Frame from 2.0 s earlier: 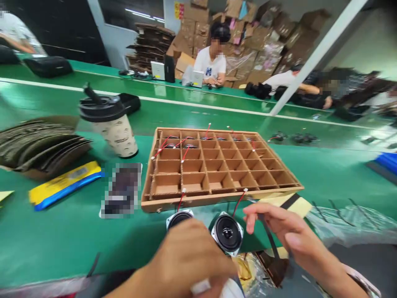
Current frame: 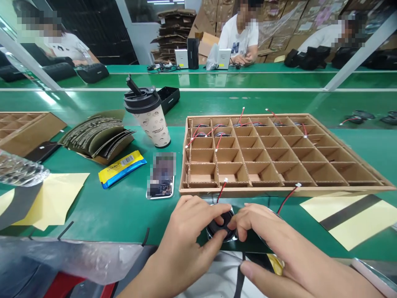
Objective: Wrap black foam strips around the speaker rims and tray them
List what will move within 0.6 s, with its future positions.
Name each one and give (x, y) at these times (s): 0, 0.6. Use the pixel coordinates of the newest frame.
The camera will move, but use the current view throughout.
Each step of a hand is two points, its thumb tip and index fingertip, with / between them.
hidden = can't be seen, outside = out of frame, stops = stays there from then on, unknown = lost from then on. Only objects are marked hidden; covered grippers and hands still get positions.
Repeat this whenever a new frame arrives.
left hand: (220, 225)/(232, 210) (221, 224)/(227, 230)
right hand: (240, 259)/(235, 240) (250, 274)/(244, 248)

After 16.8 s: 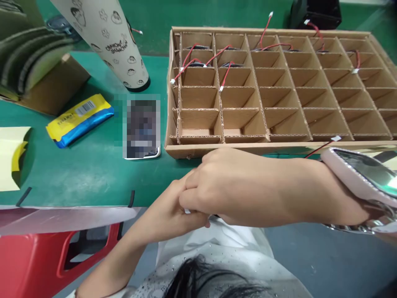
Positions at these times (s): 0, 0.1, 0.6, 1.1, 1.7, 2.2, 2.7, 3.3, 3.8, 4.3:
round black speaker with red wire: hidden hidden (217, 200) (221, 204) (222, 201) (224, 188) (220, 169) stops
black foam strip: hidden hidden hidden hidden hidden hidden hidden (382, 155) outside hidden
left hand: (208, 214)/(212, 193) (209, 215)/(216, 195) (216, 206)/(208, 182) (211, 201)/(207, 214) (215, 196)/(201, 209) (212, 188)/(212, 169) unknown
right hand: (212, 197)/(213, 212) (213, 203)/(212, 217) (219, 205)/(221, 218) (212, 197)/(197, 187) (224, 197)/(203, 185) (325, 211)/(322, 206) (342, 179)/(337, 172) (362, 176)/(345, 171) outside unknown

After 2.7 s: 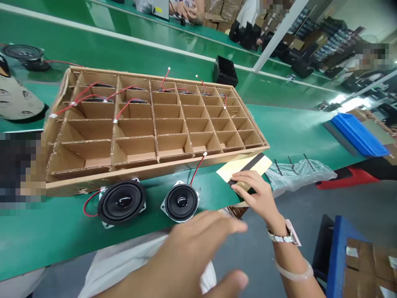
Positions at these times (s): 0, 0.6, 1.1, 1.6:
black foam strip: hidden (247, 163) (282, 153) (324, 176)
right hand: (233, 184)/(231, 180) (241, 180)/(234, 178) (316, 144)/(305, 152) (327, 185)/(266, 183)

